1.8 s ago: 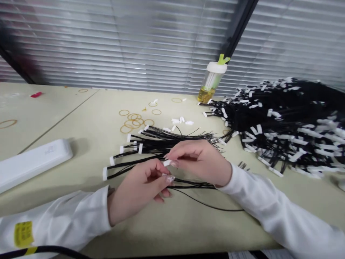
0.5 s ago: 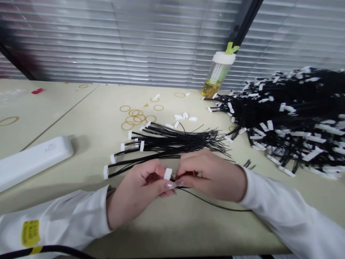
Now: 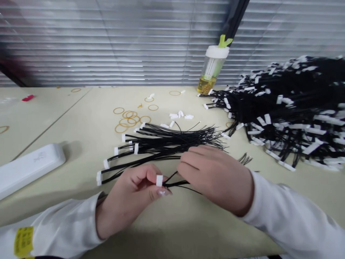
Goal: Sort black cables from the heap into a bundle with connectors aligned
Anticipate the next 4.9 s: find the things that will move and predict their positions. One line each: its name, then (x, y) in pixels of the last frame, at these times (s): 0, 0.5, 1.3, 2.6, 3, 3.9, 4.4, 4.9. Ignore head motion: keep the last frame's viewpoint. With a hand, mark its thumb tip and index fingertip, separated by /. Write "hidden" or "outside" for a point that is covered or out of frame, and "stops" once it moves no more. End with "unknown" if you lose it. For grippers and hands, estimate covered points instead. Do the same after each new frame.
black cable bundle: (181, 183) (175, 188) (201, 183) (181, 194) (183, 200) (178, 186) (186, 182) (191, 184)
small white connector: (160, 180) (162, 196) (161, 173) (159, 175) (162, 177) (153, 160) (151, 158) (156, 162)
left hand: (171, 191)/(159, 192) (170, 198)/(167, 201) (172, 184)/(161, 188) (170, 182)/(161, 194) (174, 187)/(163, 200) (160, 163)/(160, 176) (162, 163)/(159, 173) (162, 167)/(161, 180)
right hand: (181, 173)/(187, 178) (177, 187)/(185, 192) (221, 125)/(212, 117) (174, 168)/(173, 174) (179, 168)/(175, 177) (183, 173)/(195, 183) (211, 155)/(211, 166) (198, 153)/(190, 149)

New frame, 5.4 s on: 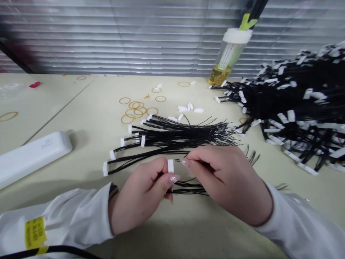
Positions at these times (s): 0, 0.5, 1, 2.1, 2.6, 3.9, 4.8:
black cable bundle: (191, 187) (190, 193) (203, 178) (212, 194) (211, 193) (196, 185) (198, 188)
small white connector: (171, 165) (172, 174) (155, 149) (163, 161) (164, 159) (159, 150) (164, 156)
left hand: (177, 174)/(176, 184) (177, 182)/(173, 194) (160, 152)/(164, 166) (167, 169)/(168, 180) (168, 164)/(167, 178) (166, 152)/(166, 168) (169, 159)/(169, 176)
right hand: (191, 161)/(193, 173) (183, 166)/(189, 181) (201, 144)/(206, 151) (174, 183)/(180, 189) (176, 178)/(179, 186) (201, 151)/(195, 151) (199, 157)/(200, 163)

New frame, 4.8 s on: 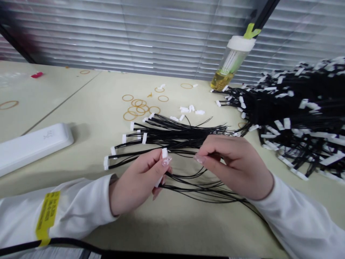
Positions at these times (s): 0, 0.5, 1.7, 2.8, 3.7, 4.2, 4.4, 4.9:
black cable bundle: (197, 185) (194, 191) (186, 180) (186, 189) (201, 176) (202, 179) (195, 186) (192, 189)
small white connector: (165, 153) (170, 159) (160, 148) (166, 158) (159, 144) (165, 150) (169, 158) (172, 161)
left hand: (171, 157)/(169, 173) (175, 165)/(170, 180) (165, 151)/(165, 165) (169, 165)/(167, 178) (165, 147)/(165, 159) (169, 155)/(169, 169) (172, 165)/(170, 177) (175, 169)/(170, 182)
right hand: (200, 156)/(200, 161) (190, 157)/(184, 160) (199, 168)/(202, 175) (177, 179)/(184, 192) (234, 135)/(231, 129) unknown

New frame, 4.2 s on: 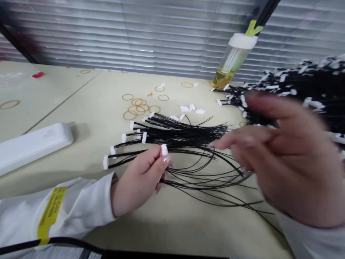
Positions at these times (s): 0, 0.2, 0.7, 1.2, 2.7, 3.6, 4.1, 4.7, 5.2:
black cable bundle: (202, 178) (194, 186) (192, 189) (192, 194) (200, 174) (196, 171) (195, 169) (188, 176) (195, 184)
small white connector: (164, 150) (168, 157) (171, 161) (175, 171) (153, 143) (153, 140) (150, 140) (154, 141) (160, 147)
left hand: (169, 155)/(168, 169) (171, 165)/(169, 177) (174, 168)/(170, 181) (178, 178)/(171, 189) (161, 145)/(163, 160) (159, 141)/(162, 156) (155, 141)/(160, 152) (159, 143)/(162, 157) (166, 148)/(165, 165)

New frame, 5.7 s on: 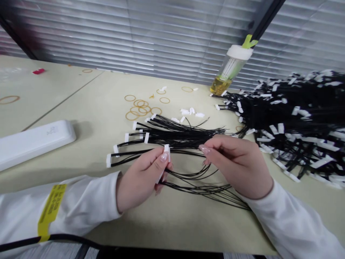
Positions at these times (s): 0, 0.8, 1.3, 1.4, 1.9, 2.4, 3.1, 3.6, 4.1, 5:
black cable bundle: (197, 183) (190, 189) (183, 172) (184, 170) (202, 176) (195, 182) (195, 185) (192, 188) (200, 167) (215, 167)
small white connector: (167, 150) (171, 156) (160, 142) (160, 142) (167, 147) (172, 154) (175, 160) (173, 161) (153, 140) (172, 130)
left hand: (173, 152)/(170, 168) (175, 160)/(172, 176) (166, 145)/(166, 158) (165, 145)/(166, 157) (171, 150)/(170, 165) (174, 160)/(171, 174) (175, 167)/(173, 180) (175, 167)/(174, 180) (160, 145)/(164, 153) (176, 134)/(176, 150)
right hand: (203, 149)/(205, 159) (192, 157)/(185, 162) (192, 167)/(197, 173) (201, 158)/(203, 163) (266, 128)/(279, 98) (200, 153)/(208, 166) (197, 158)/(204, 173) (187, 159)/(192, 171) unknown

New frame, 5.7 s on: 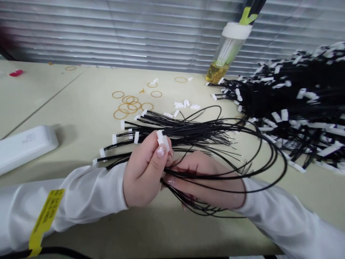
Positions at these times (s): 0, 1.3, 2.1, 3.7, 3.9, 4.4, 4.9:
black cable bundle: (216, 176) (201, 174) (199, 187) (182, 167) (177, 167) (186, 167) (198, 169)
small white connector: (161, 137) (167, 131) (174, 140) (164, 129) (163, 130) (159, 127) (164, 129)
left hand: (164, 146)/(169, 160) (172, 135)/(172, 150) (177, 145)/(174, 162) (166, 133)/(169, 147) (166, 133)/(169, 148) (164, 130)/(167, 144) (166, 130)/(170, 145)

